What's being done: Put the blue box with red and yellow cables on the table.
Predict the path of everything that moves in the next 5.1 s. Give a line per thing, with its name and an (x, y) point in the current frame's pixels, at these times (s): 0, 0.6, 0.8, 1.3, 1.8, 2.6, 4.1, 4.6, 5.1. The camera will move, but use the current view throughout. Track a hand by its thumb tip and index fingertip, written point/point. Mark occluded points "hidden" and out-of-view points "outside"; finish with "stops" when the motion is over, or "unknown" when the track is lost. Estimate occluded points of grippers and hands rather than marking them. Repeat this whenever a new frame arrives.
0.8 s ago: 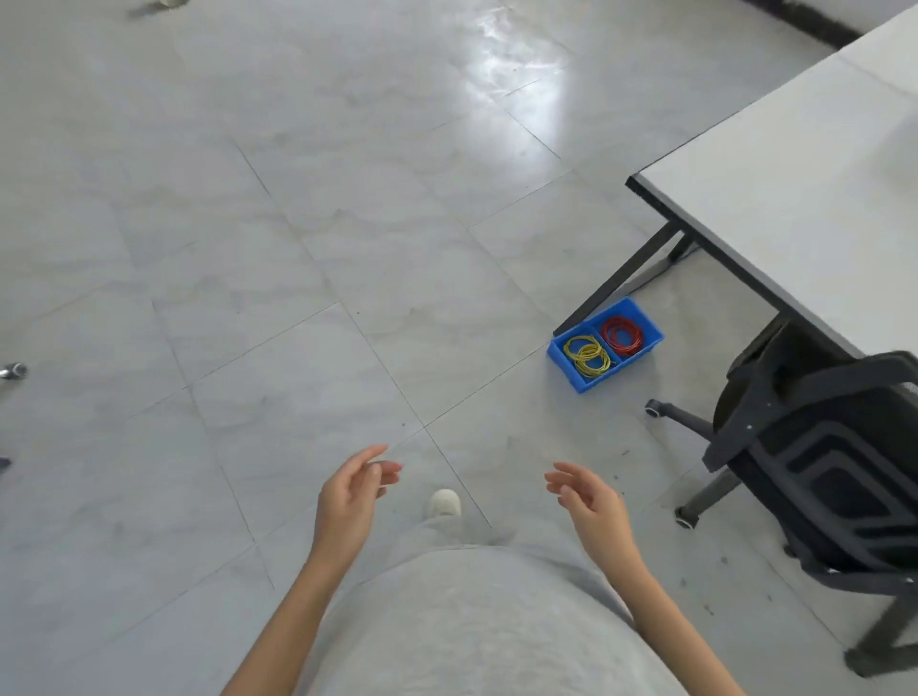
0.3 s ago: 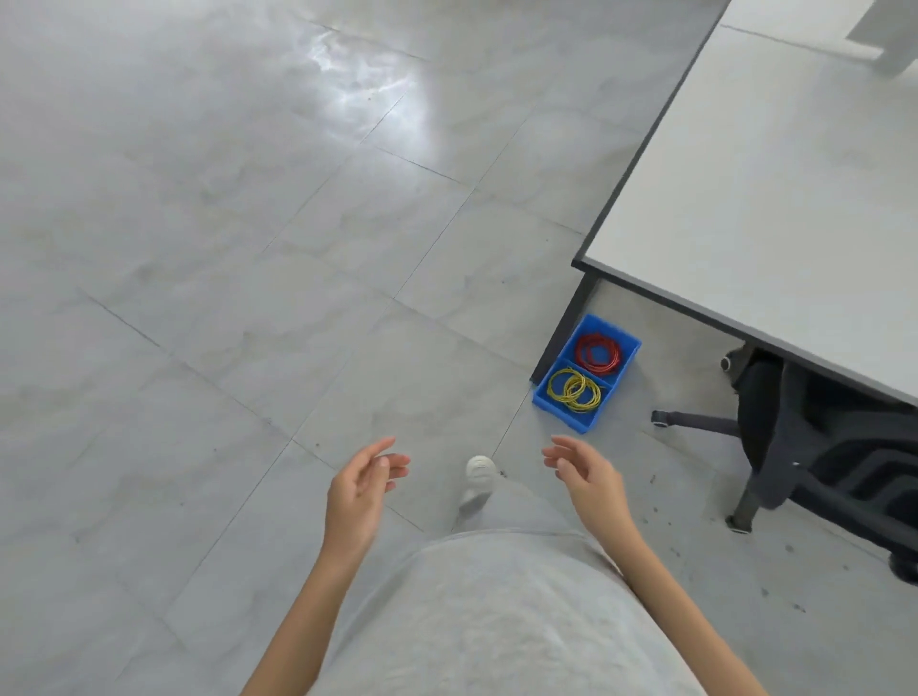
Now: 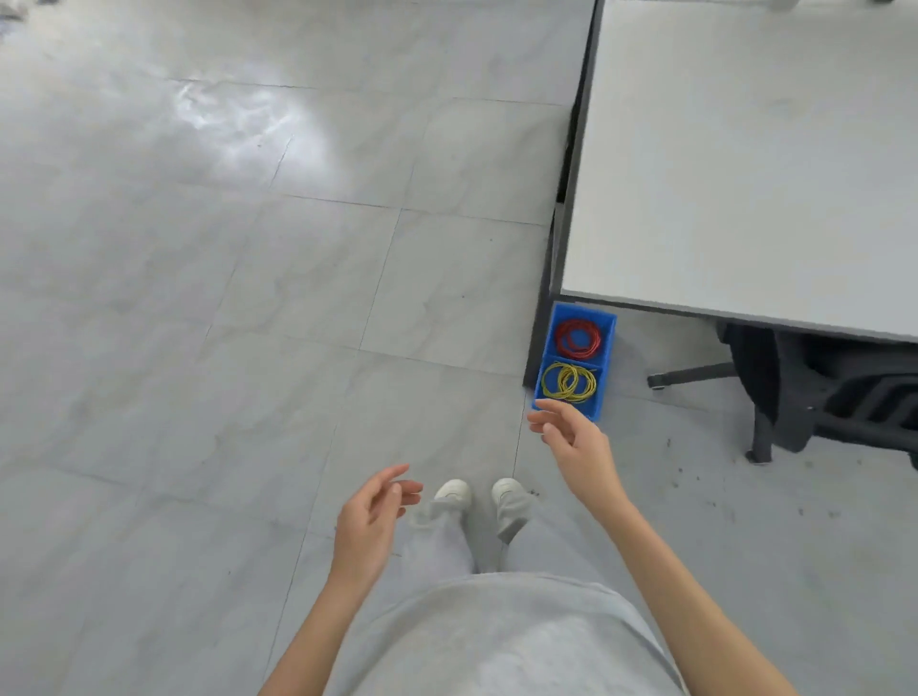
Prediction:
blue box with red and yellow cables: (575, 360) (575, 360) (575, 360) (575, 364) (576, 408) (584, 435) (724, 534) (757, 315) (777, 168)
left hand: (394, 486)/(412, 470) (505, 410)/(516, 411) (531, 430)/(541, 429) (549, 412)/(552, 401) (557, 465)/(560, 465) (544, 407)/(535, 394) (627, 440)/(610, 430) (643, 249)/(622, 249) (681, 111)/(662, 121)
right hand: (550, 429)/(535, 408) (561, 473)/(558, 459) (567, 475)/(565, 466) (574, 448)/(572, 442) (583, 472)/(580, 467) (639, 471)/(632, 480) outside outside outside

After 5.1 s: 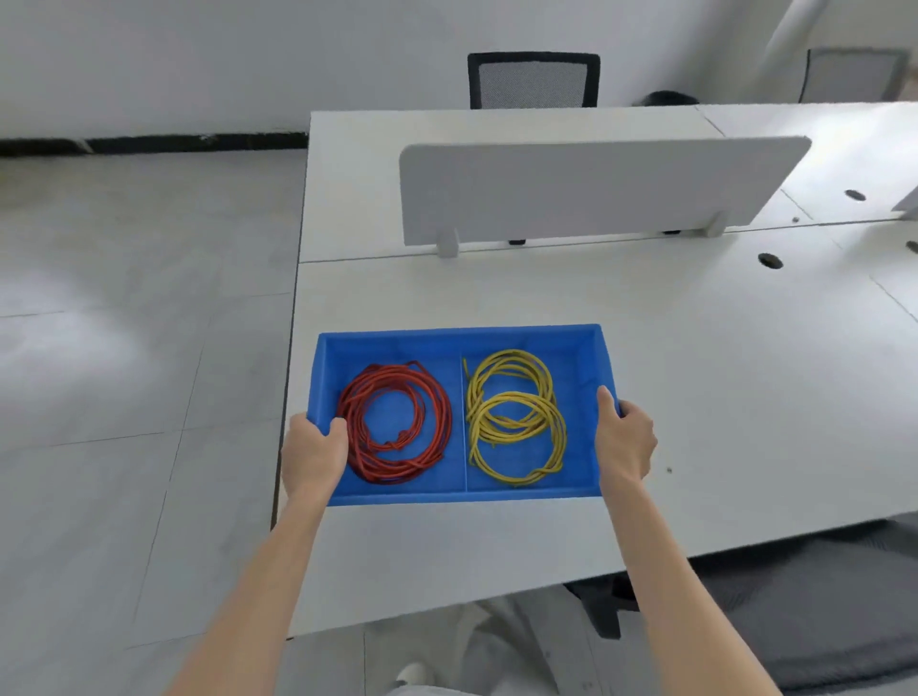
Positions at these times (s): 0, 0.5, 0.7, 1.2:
blue box with red and yellow cables: (465, 415) (449, 304) (441, 284) (436, 278)
left hand: (333, 420)/(323, 426) (327, 325)/(336, 334) (327, 301)/(336, 306) (329, 281)/(324, 291)
right hand: (609, 389)/(613, 428) (552, 276)/(558, 296) (539, 266)/(543, 279) (529, 264)/(532, 272)

